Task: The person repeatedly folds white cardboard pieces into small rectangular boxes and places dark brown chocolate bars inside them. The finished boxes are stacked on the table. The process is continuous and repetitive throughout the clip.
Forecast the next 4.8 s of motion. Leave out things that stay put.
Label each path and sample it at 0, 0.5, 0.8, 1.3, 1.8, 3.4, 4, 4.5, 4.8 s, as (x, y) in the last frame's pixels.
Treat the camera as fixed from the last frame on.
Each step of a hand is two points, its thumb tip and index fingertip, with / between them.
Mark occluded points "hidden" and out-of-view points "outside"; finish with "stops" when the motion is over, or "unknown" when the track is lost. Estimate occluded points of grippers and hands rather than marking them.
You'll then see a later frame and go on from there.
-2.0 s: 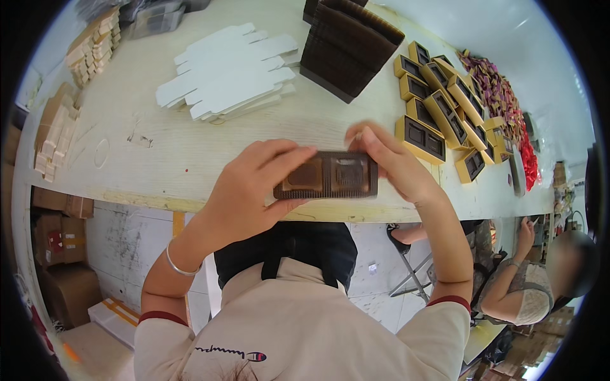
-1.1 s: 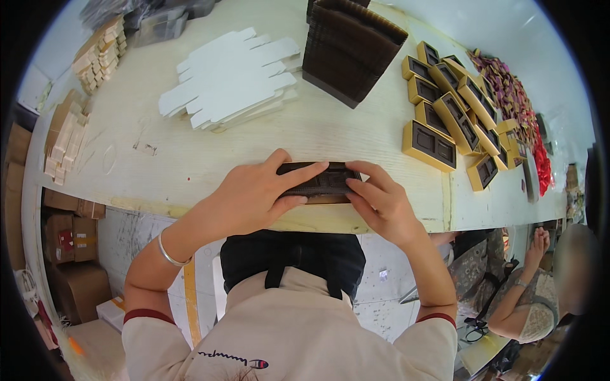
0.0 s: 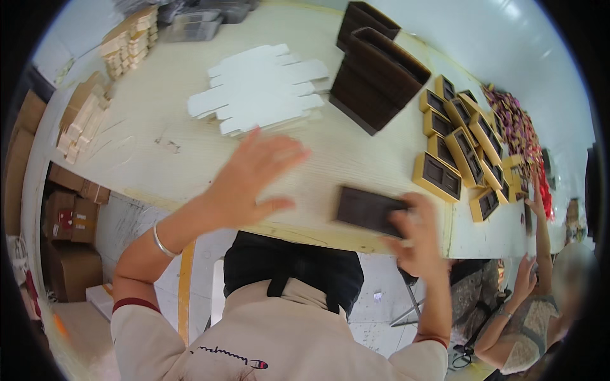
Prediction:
gold and white cardboard box: (259, 86) (259, 80) (293, 208) (311, 212) (322, 201) (318, 216) (325, 215) (334, 211) (336, 205)
left hand: (288, 204)/(305, 157) (251, 121)/(247, 112) (252, 255)/(262, 250) (296, 254)/(303, 238) (304, 222)/(301, 217) (302, 204)/(316, 204) (316, 236)/(316, 206) (298, 245)/(307, 232) (321, 243)/(322, 240)
right hand: (383, 241)/(393, 218) (442, 182)/(459, 152) (344, 276)/(344, 267) (332, 264)/(330, 247) (341, 235)/(338, 226) (329, 225)/(333, 222) (331, 232)/(335, 219) (333, 254)/(344, 244) (329, 252)/(335, 243)

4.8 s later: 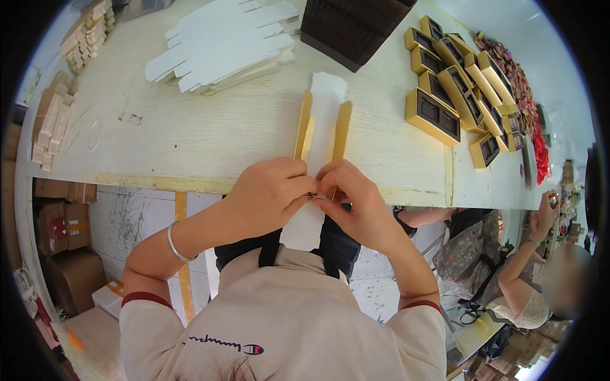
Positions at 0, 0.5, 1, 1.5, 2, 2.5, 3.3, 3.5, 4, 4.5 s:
gold and white cardboard box: (320, 152) (317, 149) (318, 143) (316, 143) (314, 145) (312, 142) (301, 133) (301, 143) (304, 141) (305, 145)
left hand: (307, 198)/(308, 194) (311, 202)/(316, 184) (308, 192)/(313, 167) (305, 202)/(301, 193) (286, 184)/(284, 174) (285, 190)/(296, 178) (300, 181)/(300, 174) (298, 196)/(296, 188) (300, 181)/(302, 160) (292, 199)/(291, 187)
right hand: (318, 207)/(324, 195) (329, 211)/(323, 197) (321, 192)/(325, 176) (321, 204)/(317, 192) (338, 196)/(333, 175) (356, 210)/(342, 187) (328, 196)/(312, 179) (324, 213)/(306, 201) (318, 181)/(325, 159) (318, 194)/(313, 186)

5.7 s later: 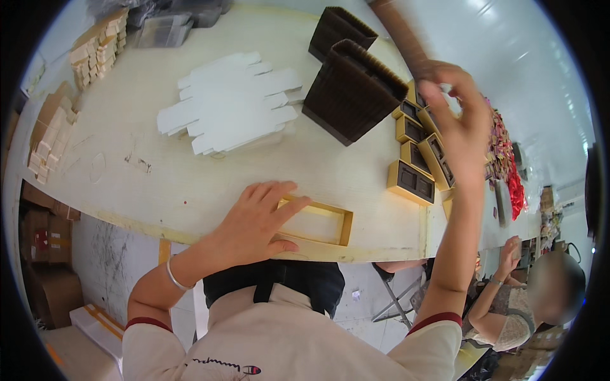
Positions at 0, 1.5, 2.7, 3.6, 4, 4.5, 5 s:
gold and white cardboard box: (232, 102) (232, 102) (232, 102) (232, 102) (228, 100) (225, 99) (272, 219)
left hand: (292, 246)/(304, 198) (293, 234)/(297, 198) (273, 213)/(302, 192) unknown
right hand: (415, 88)/(425, 87) (335, 230)/(333, 219) (331, 241)/(331, 220) (319, 162)/(317, 141) (271, 130)/(272, 112) (270, 129)/(263, 106) (315, 267)/(317, 263)

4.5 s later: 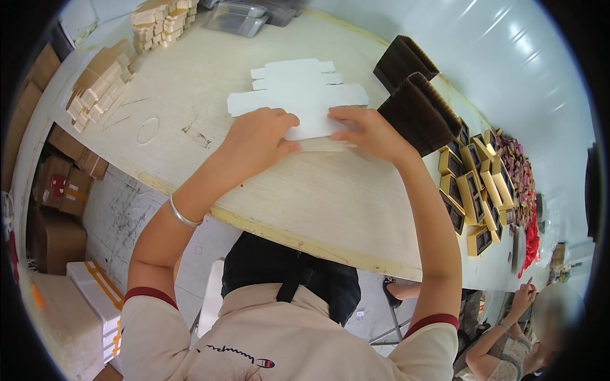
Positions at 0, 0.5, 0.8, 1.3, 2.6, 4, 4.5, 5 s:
gold and white cardboard box: (297, 99) (332, 218) (344, 225) (341, 219) (336, 236) (354, 224) (331, 215) (342, 218)
left hand: (292, 145)/(291, 127) (293, 269)/(305, 261) (325, 260)/(333, 250) (318, 243)/(321, 244) (337, 219)/(342, 224) (336, 263)/(343, 250) (331, 262)/(331, 257) (339, 254)/(345, 241)
right hand: (334, 137)/(330, 114) (354, 271)/(358, 267) (362, 263)/(364, 259) (357, 254)/(356, 250) (339, 268)/(342, 257) (347, 264)/(357, 261) (349, 282)/(347, 261) (351, 257)/(361, 250)

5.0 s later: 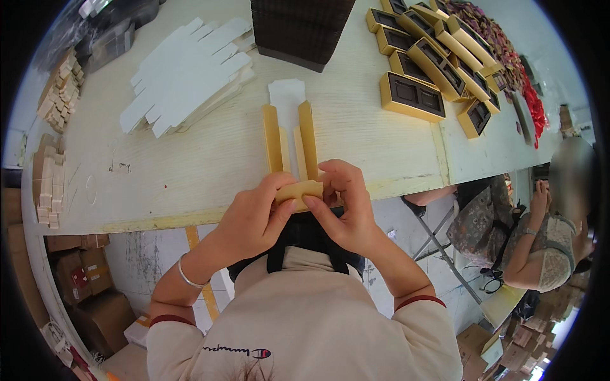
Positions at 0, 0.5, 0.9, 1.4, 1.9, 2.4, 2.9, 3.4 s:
gold and white cardboard box: (293, 157) (297, 152) (314, 166) (299, 157) (309, 150) (303, 149) (294, 153) (294, 151)
left hand: (292, 203)/(292, 185) (294, 208)/(289, 204) (282, 210)/(277, 205) (290, 214)/(294, 197) (303, 198)/(302, 189) (305, 198)/(305, 195) (303, 207)/(298, 194) (297, 199)/(289, 193)
right hand: (308, 200)/(311, 188) (310, 214)/(307, 200) (316, 212)/(312, 190) (325, 223)/(318, 206) (314, 203)/(325, 195) (323, 202)/(313, 187) (320, 205)/(317, 196) (314, 195)/(314, 182)

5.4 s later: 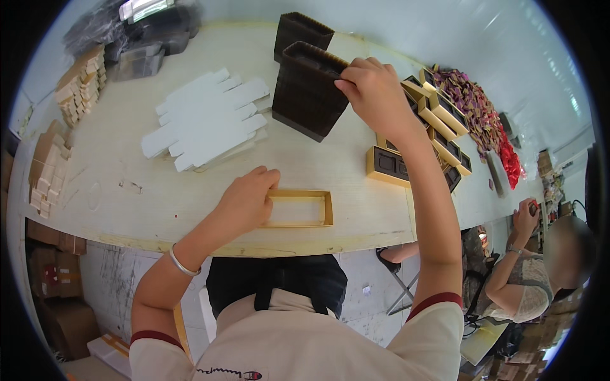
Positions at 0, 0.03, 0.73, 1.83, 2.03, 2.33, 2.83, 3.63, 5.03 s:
gold and white cardboard box: (294, 209) (293, 208) (288, 230) (298, 228) (299, 231) (300, 230) (291, 222) (292, 224) hidden
dark brown plastic tray insert: (318, 60) (319, 58) (313, 219) (311, 220) (300, 225) (301, 225) (290, 219) (292, 222) hidden
flat white cardboard box blank: (207, 118) (207, 118) (207, 118) (207, 118) (207, 118) (207, 118) (207, 118) (207, 118) (280, 217)
left hand: (263, 198)/(268, 192) (263, 198)/(267, 191) (264, 230)/(284, 184) (282, 250)/(289, 198) (284, 251)/(291, 204) (278, 251)/(286, 205) (267, 247)/(279, 200) (271, 249)/(290, 213) (267, 254)/(274, 244)
right hand: (349, 84)/(348, 76) (345, 83)/(346, 77) (338, 194)/(333, 199) (325, 239)/(306, 209) (311, 250)/(300, 211) (338, 246)/(331, 210) (326, 249)/(316, 220) (317, 247)/(312, 218) (310, 257)/(308, 240)

